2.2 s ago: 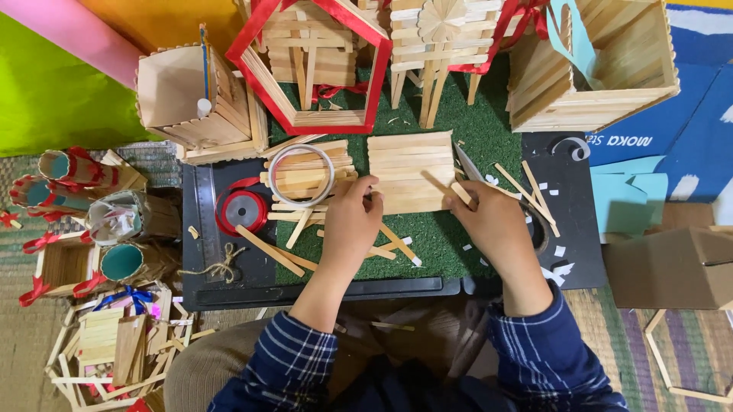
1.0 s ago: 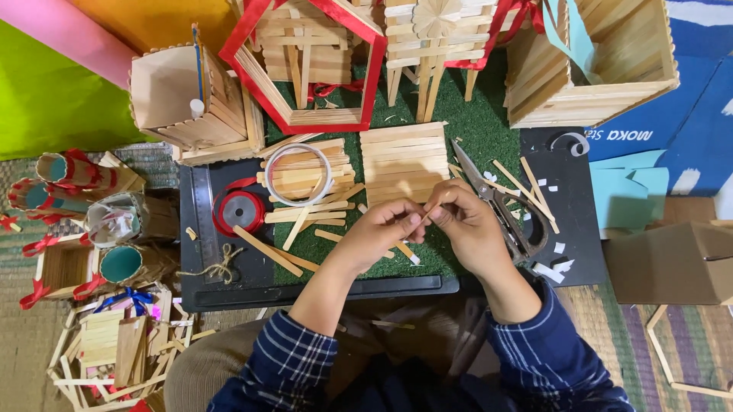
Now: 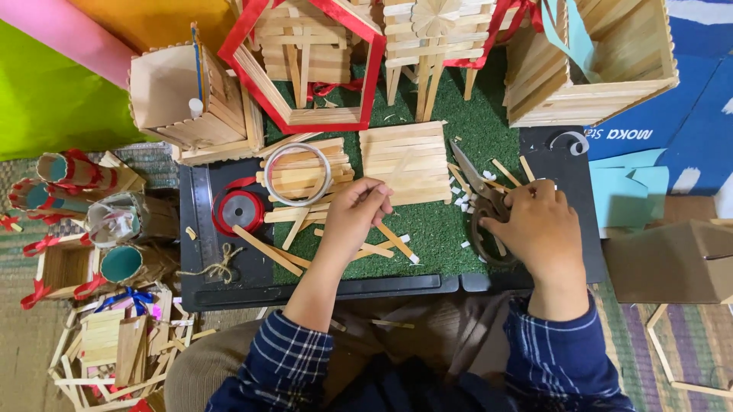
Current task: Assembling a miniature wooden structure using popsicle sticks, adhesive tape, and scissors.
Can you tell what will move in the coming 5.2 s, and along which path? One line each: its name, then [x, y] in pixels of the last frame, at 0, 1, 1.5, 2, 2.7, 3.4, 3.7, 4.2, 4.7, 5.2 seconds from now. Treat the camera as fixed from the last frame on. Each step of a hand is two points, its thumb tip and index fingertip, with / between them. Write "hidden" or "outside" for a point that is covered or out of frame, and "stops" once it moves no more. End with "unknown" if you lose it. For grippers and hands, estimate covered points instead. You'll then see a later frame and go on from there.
metal scissors with dark handles: [487, 199] [444, 208] [424, 222] [419, 223] [416, 227] [424, 231] [425, 229] [428, 226] [428, 224] [427, 220]
wooden popsicle stick: [394, 174] [357, 149] [369, 162] [391, 176] [388, 178] [398, 183] [398, 185] [398, 185] [404, 187] hidden
left hand: [383, 188]/[393, 194] [346, 169]/[360, 172] [363, 176]/[375, 176] [380, 190]/[389, 193] [380, 190]/[389, 194] [389, 199]/[398, 202] [388, 199]/[400, 202] [391, 194]/[400, 199] [398, 200]/[408, 204] [401, 201]/[412, 204]
right hand: [489, 228]/[513, 210] [429, 243]/[459, 210] [419, 267]/[444, 221] [419, 269]/[437, 223] [419, 267]/[433, 236] [433, 255]/[443, 242] [424, 259]/[447, 243] [416, 250]/[451, 244] [422, 259]/[450, 239] [417, 253]/[454, 243]

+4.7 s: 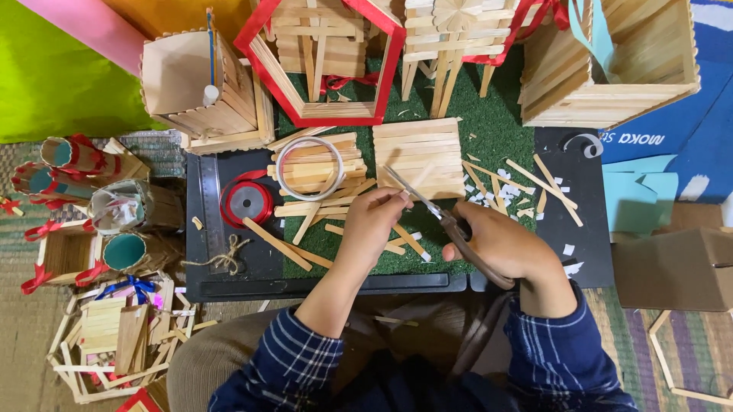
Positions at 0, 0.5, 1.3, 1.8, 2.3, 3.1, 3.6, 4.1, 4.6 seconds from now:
metal scissors with dark handles: [449, 223] [447, 219] [507, 171] [506, 179] stops
white adhesive tape roll: [309, 168] [309, 168] [309, 168] [309, 168] [309, 168] [309, 168] [309, 168] [307, 166] [280, 163]
left hand: [407, 199]/[416, 203] [409, 200]/[420, 203] [343, 176]/[348, 158] [349, 171]/[351, 161] [387, 175]/[370, 179] [395, 188]/[381, 178] [316, 192]/[327, 171] [326, 195]/[319, 194] [320, 185]/[308, 177]
right hand: [431, 258]/[457, 239] [425, 252]/[461, 243] [500, 192]/[530, 177] [482, 172]/[479, 157] [452, 171]/[448, 170] [473, 172]/[475, 170] [486, 172]/[480, 166] [442, 181]/[434, 176] [370, 209]/[340, 191]

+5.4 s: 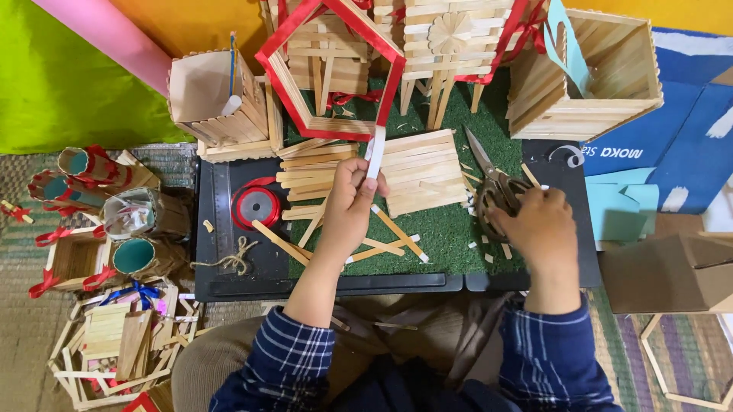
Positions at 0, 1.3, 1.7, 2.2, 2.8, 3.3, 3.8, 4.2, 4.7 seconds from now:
metal scissors with dark handles: [495, 183] [454, 200] [434, 212] [431, 216] [434, 216] [445, 203] [438, 219] [505, 179] [510, 186]
white adhesive tape roll: [376, 154] [384, 171] [360, 154] [368, 161] [354, 159] [319, 180] [320, 188] stops
small piece of white tape: hidden hidden hidden hidden hidden [397, 164] [375, 203] [391, 191] [414, 210]
left hand: [371, 177]/[372, 169] [385, 189]/[383, 180] [351, 175]/[356, 168] [370, 186]/[376, 181] [369, 183]/[373, 178] [345, 187]/[340, 184] [378, 189]/[380, 186] [375, 198]/[394, 189] [391, 213]/[417, 208]
right hand: [493, 213]/[531, 203] [432, 213]/[458, 191] [416, 259]/[436, 216] [417, 264]/[433, 226] [418, 261]/[441, 227] [425, 240]/[455, 213] [446, 248]/[455, 216] [498, 200]/[534, 188] [422, 206]/[416, 202]

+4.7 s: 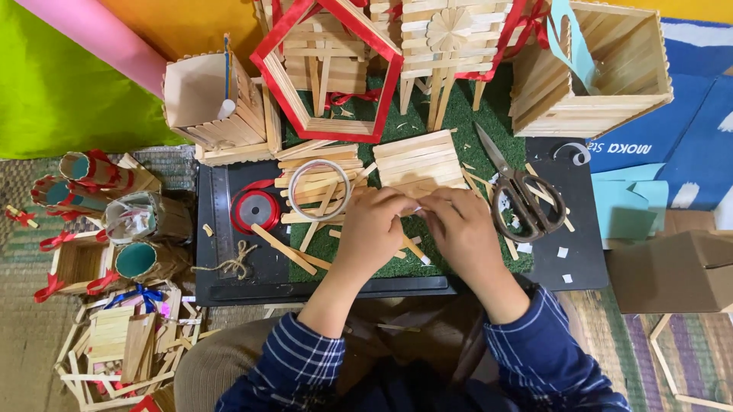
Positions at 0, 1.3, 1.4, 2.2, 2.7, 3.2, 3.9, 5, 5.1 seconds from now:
small piece of white tape: [416, 211] hidden hidden [498, 158] [464, 153] [479, 162] [498, 171] [446, 201] [446, 201]
left hand: [392, 215]/[419, 209] [398, 200]/[367, 164] [400, 208]/[375, 171] [394, 206]/[385, 182] [389, 203]/[381, 185] [389, 208]/[390, 190] [391, 208]/[391, 189] [413, 216]/[404, 192] [413, 217]/[404, 191]
right hand: [424, 206]/[418, 203] [452, 188]/[479, 156] [453, 189]/[482, 156] [462, 188]/[504, 158] [454, 202]/[471, 157] [435, 202]/[482, 162] [455, 193]/[502, 168] [454, 196]/[457, 198] [454, 195]/[456, 198]

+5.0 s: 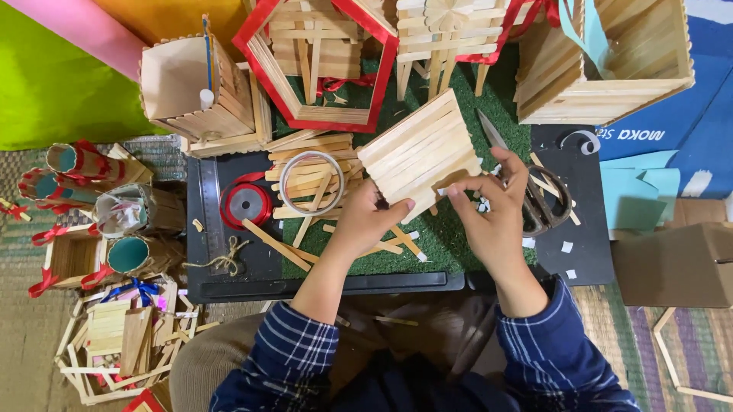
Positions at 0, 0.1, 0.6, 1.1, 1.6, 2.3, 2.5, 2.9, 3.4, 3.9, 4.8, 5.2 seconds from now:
square popsicle stick panel: [419, 157] [420, 158] [425, 160] [422, 158] [425, 157] [411, 159] [408, 157] [404, 156] [398, 153] [409, 152] [414, 156] [417, 157]
small piece of white tape: [442, 192] [442, 192] [436, 192] [434, 194] [434, 191] [426, 190] [423, 190] [418, 189] hidden hidden hidden hidden
left hand: [409, 207]/[400, 182] [409, 209]/[400, 181] [414, 211]/[404, 179] [416, 213]/[408, 183] [417, 212]/[407, 183] [400, 206]/[387, 166] [410, 200]/[386, 165] [410, 197]/[379, 161] [405, 193]/[373, 159] [417, 200]/[394, 165] [416, 196]/[401, 179] [420, 199]/[404, 188]
right hand: [451, 187]/[454, 189] [450, 186]/[453, 190] [442, 186]/[447, 189] [439, 185]/[449, 191] [437, 184]/[454, 191] [450, 181]/[471, 154] [440, 179]/[457, 163] [427, 186]/[426, 181] [421, 188]/[419, 189] [427, 180]/[427, 183] [423, 182]/[427, 185] [430, 182]/[430, 185]

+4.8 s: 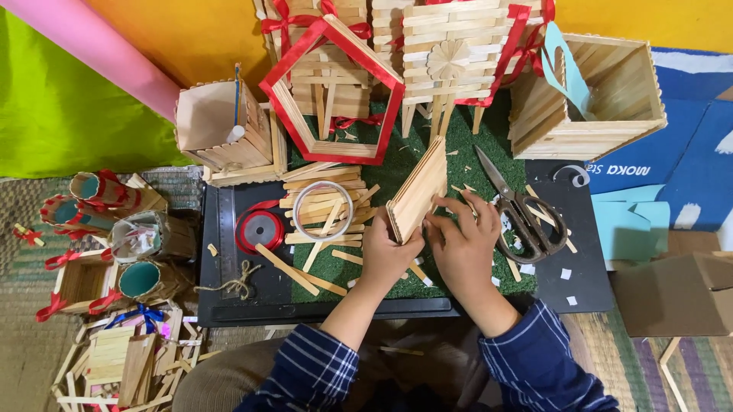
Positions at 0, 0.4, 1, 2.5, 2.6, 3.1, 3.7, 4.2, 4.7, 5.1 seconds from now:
square popsicle stick panel: [417, 191] [419, 192] [417, 191] [416, 191] [418, 192] [382, 181] [391, 181] [409, 196] [421, 199] [408, 196]
short cut piece of popsicle stick: [434, 238] [434, 238] [434, 238] [434, 238] [434, 238] [434, 238] [433, 221] [422, 224] [426, 226] [420, 222]
left hand: [419, 228]/[405, 212] [423, 231]/[408, 221] [422, 231]/[407, 211] [418, 234]/[405, 210] [417, 234]/[402, 205] [396, 221]/[364, 195] [399, 223]/[373, 194] [410, 234]/[396, 206] [408, 235]/[401, 221] [403, 230]/[395, 215]
right hand: [426, 215]/[429, 218] [432, 216]/[432, 218] [429, 217]/[431, 220] [434, 216]/[432, 219] [448, 214]/[445, 215] [492, 203]/[497, 190] [438, 228]/[437, 225] [429, 231]/[427, 231] stops

